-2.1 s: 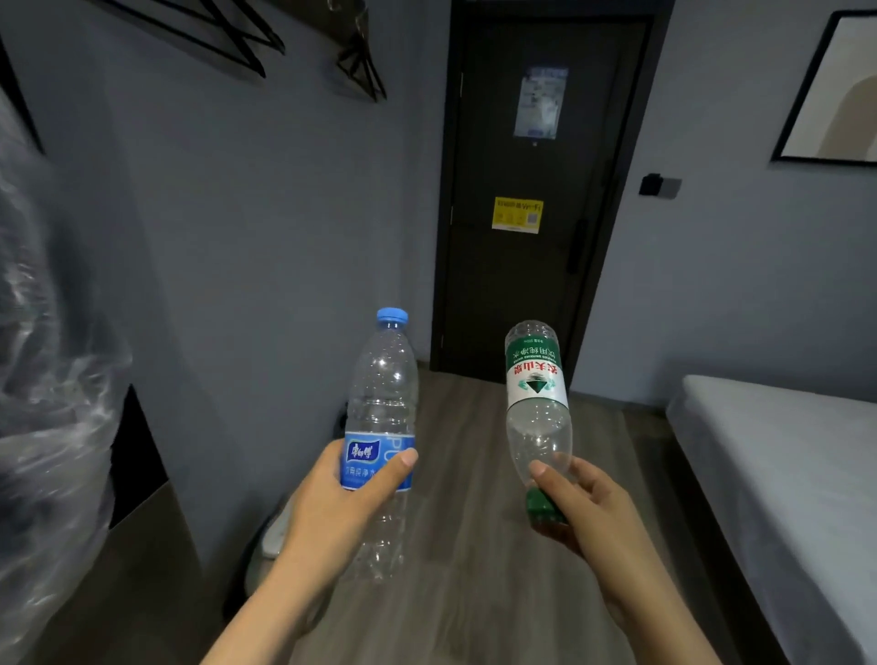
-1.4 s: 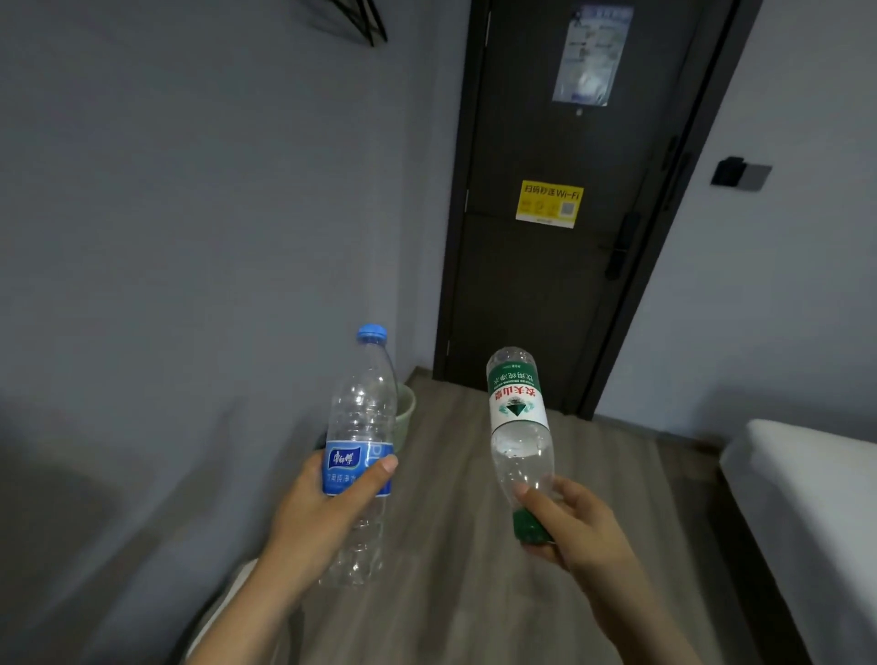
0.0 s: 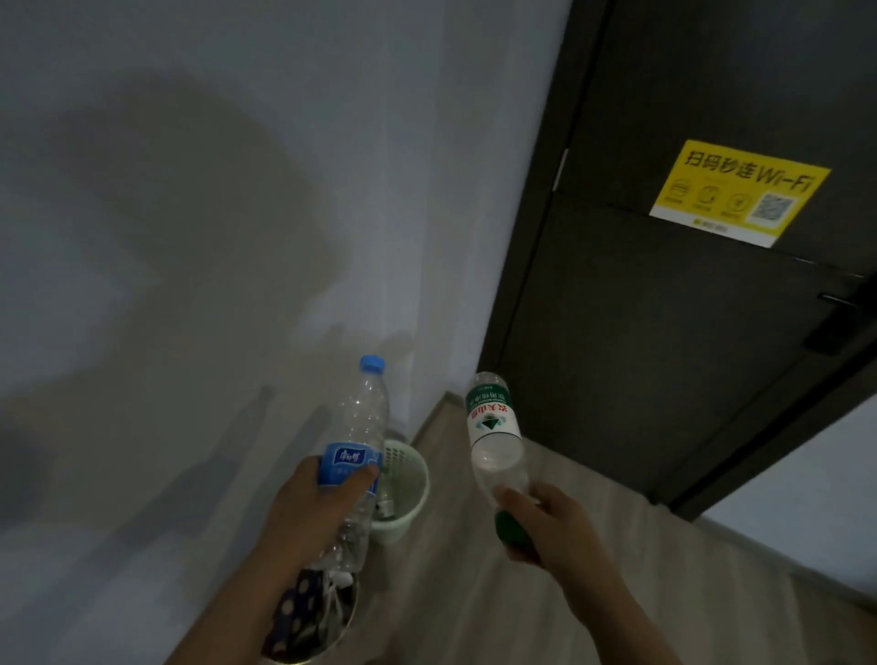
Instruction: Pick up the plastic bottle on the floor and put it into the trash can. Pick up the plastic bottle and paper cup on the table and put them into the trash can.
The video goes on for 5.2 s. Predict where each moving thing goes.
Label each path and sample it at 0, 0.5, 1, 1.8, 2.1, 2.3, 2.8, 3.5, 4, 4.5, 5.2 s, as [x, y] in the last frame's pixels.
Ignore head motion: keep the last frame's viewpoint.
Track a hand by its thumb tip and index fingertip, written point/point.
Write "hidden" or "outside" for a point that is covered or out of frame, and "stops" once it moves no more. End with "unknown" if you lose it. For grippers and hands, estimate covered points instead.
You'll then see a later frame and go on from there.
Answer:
clear plastic bottle with blue label: [352, 463] [365, 450] [386, 452] [391, 473] [391, 473] [391, 473] hidden hidden hidden hidden hidden
clear plastic bottle with green label: [496, 452] [459, 378] [451, 368] [391, 401] [371, 413] [367, 426] hidden hidden hidden hidden hidden
left hand: [370, 464]/[350, 469] [388, 406]/[362, 413] [392, 390]/[370, 389] [353, 421]/[344, 418] [325, 434]/[314, 434] [316, 440]/[304, 444] [216, 655]/[183, 653] unknown
right hand: [496, 484]/[510, 483] [469, 386]/[475, 399] [460, 370]/[467, 383] [394, 388]/[402, 389] [370, 403]/[379, 394] [367, 414]/[370, 408] [260, 571]/[244, 546] unknown

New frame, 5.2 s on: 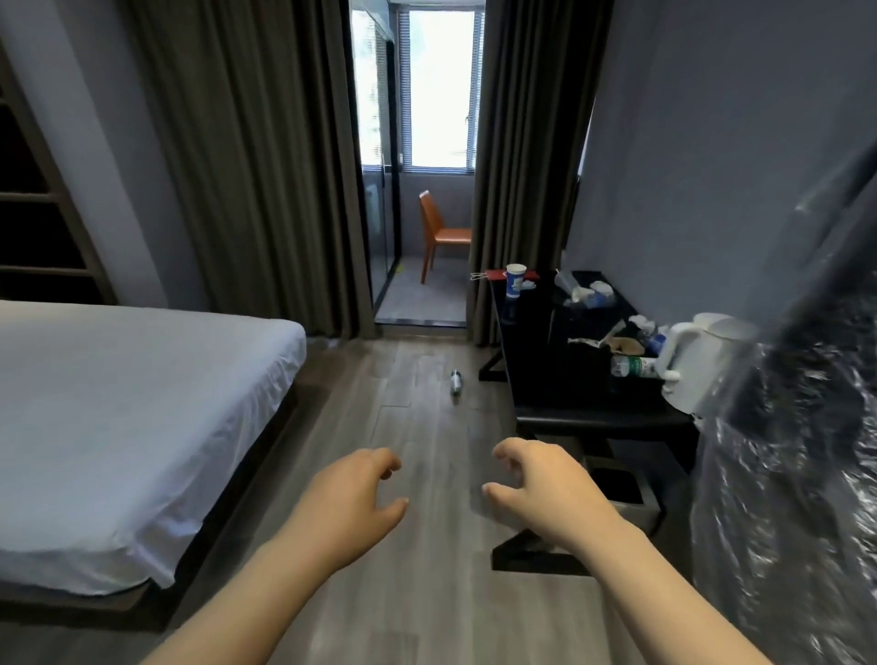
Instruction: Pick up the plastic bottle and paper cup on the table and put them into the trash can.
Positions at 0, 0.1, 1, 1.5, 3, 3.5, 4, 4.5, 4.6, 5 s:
clear plastic bottle with green label: [455, 384] [455, 384] [455, 384] [455, 384] [455, 384] [455, 384] [454, 384] [446, 329] [446, 312] [455, 249]
left hand: [415, 491]/[408, 455] [421, 451]/[414, 421] [384, 321]/[383, 314] [408, 291]/[407, 288] [423, 302]/[421, 303] [424, 353]/[423, 353] [421, 370]/[421, 369] [421, 318]/[420, 318] [422, 303]/[421, 302] [433, 249]/[433, 248]
right hand: [481, 480]/[487, 446] [479, 439]/[486, 412] [424, 327]/[431, 322] [440, 301]/[447, 301] [448, 311]/[456, 313] [447, 367]/[456, 369] [447, 380]/[456, 382] [439, 323]/[448, 327] [439, 307]/[447, 310] [446, 245]/[455, 245]

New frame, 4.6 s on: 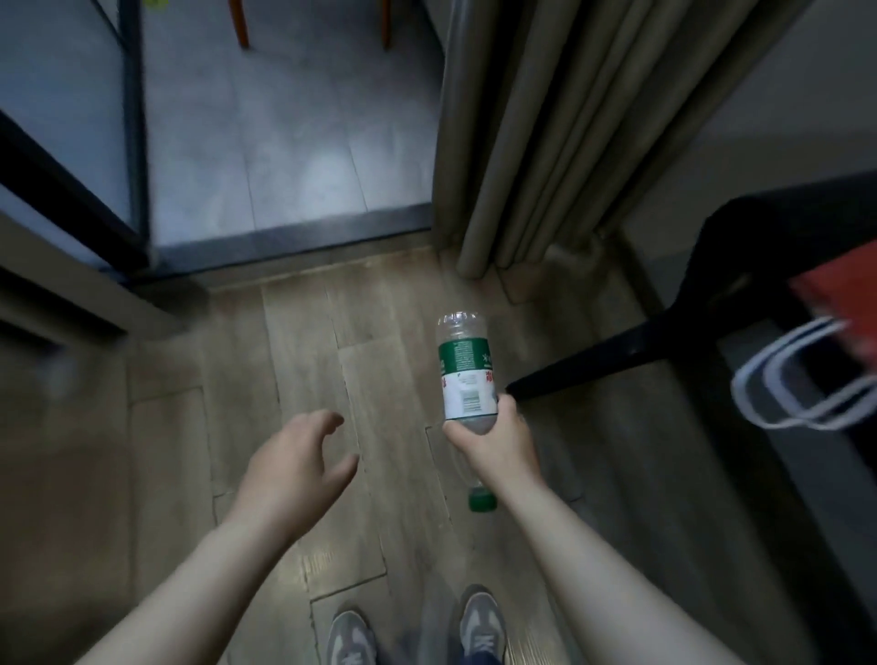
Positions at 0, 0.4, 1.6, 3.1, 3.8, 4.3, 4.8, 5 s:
clear plastic bottle with green label: [470, 406] outside hidden hidden hidden hidden hidden hidden
left hand: [359, 448]/[343, 412] [568, 474]/[481, 295] unknown

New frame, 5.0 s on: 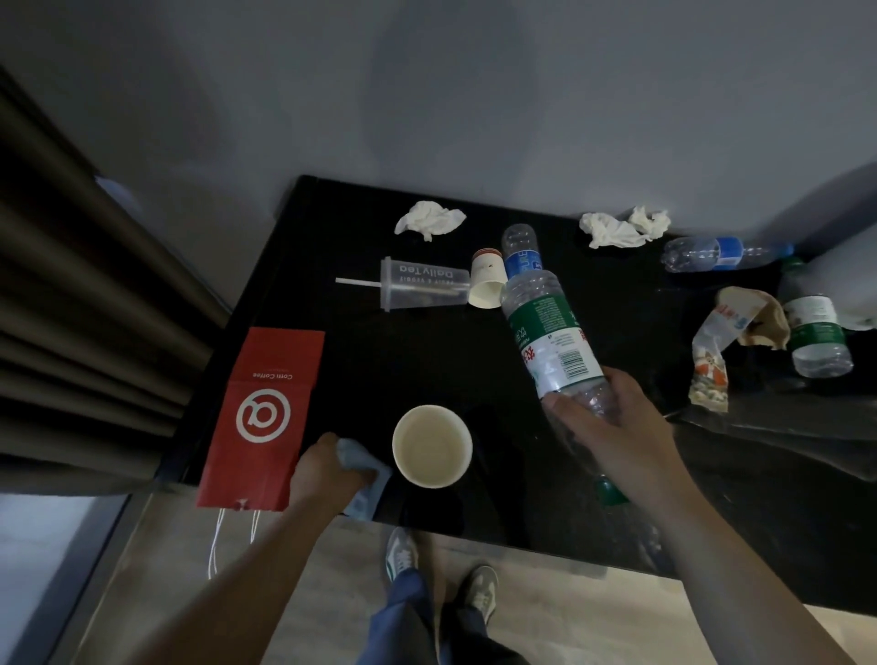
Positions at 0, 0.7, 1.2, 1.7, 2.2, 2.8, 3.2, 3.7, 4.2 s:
clear plastic bottle with green label: [566, 378] [628, 405] [665, 443] [797, 570] outside hidden hidden hidden hidden
light blue wrapper: [362, 479] [442, 526] [416, 496] [549, 521] outside hidden hidden hidden hidden
blue paper cup: [432, 447] [438, 447] [435, 436] [575, 470] outside outside outside hidden outside
left hand: [369, 470]/[341, 447] [483, 495]/[419, 403] [457, 479]/[422, 392] [588, 503]/[574, 397] outside unknown
right hand: [550, 397]/[584, 369] [615, 425]/[641, 384] [647, 453]/[686, 428] [771, 570]/[830, 569] outside unknown

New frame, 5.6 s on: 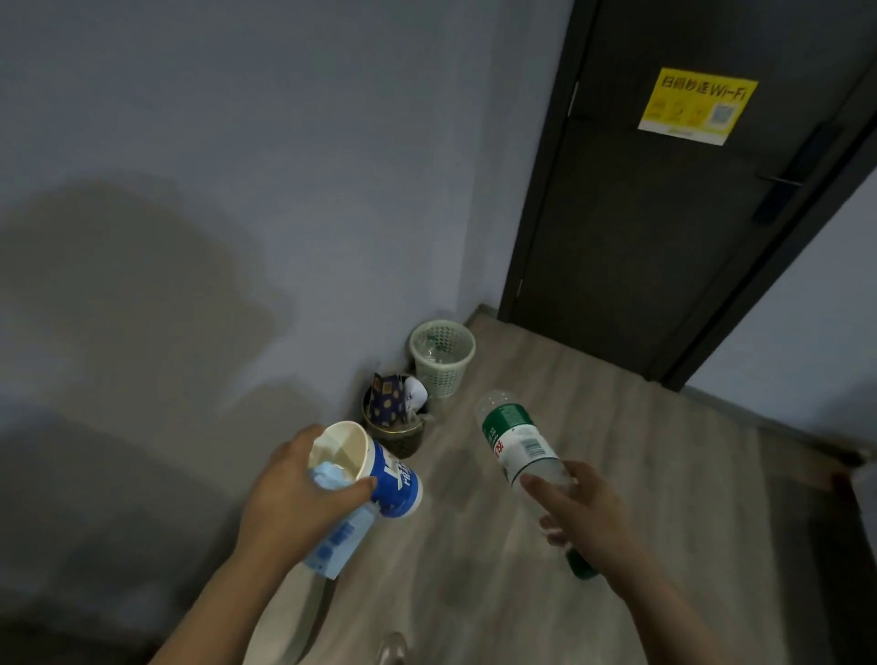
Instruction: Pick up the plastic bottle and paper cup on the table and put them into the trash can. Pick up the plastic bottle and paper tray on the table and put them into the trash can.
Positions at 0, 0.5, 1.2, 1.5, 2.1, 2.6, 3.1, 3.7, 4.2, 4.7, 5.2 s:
clear plastic bottle with green label: [530, 469] [506, 352] [494, 300] [479, 310] [464, 328] [461, 340] [459, 335] [444, 324] [446, 329] [446, 329] hidden
light blue wrapper: [337, 525] [368, 392] [398, 352] [396, 359] [409, 378] [406, 392] [403, 384] [411, 387] [411, 387] [411, 387] hidden
blue paper cup: [371, 469] [384, 361] [407, 335] [404, 346] [409, 380] [411, 391] [414, 396] [414, 396] [414, 396] [414, 396] hidden
left hand: [369, 480]/[327, 428] [395, 346]/[360, 313] [421, 308]/[398, 290] [414, 316]/[395, 302] [418, 351]/[398, 338] [409, 356]/[400, 356] [403, 360]/[395, 356] [411, 343]/[407, 344] [418, 288]/[418, 288] [404, 170]/[395, 165] [300, 124]/[278, 110]
right hand: [522, 481]/[542, 471] [497, 338]/[513, 341] [489, 282]/[501, 287] [469, 292]/[484, 297] [458, 314]/[467, 315] [454, 328]/[462, 331] [452, 324]/[462, 328] [449, 316]/[458, 313] [446, 283]/[446, 281] [417, 172]/[408, 164] [310, 118]/[289, 103]

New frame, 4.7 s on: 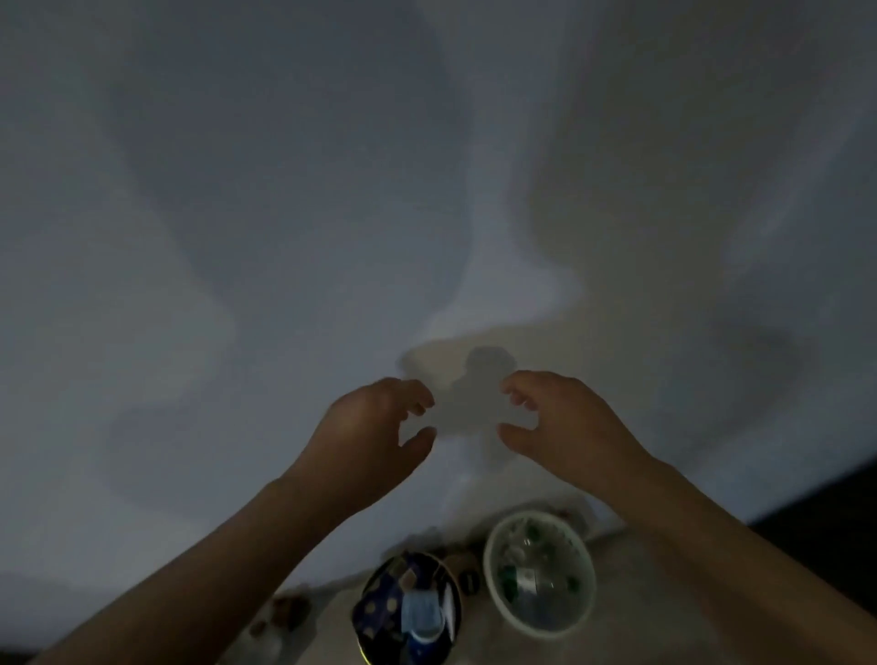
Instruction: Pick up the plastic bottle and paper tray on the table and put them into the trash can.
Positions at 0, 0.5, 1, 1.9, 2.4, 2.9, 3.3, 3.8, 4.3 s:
left hand: [437, 426]/[437, 397] outside unknown
right hand: [493, 424]/[497, 385] outside unknown

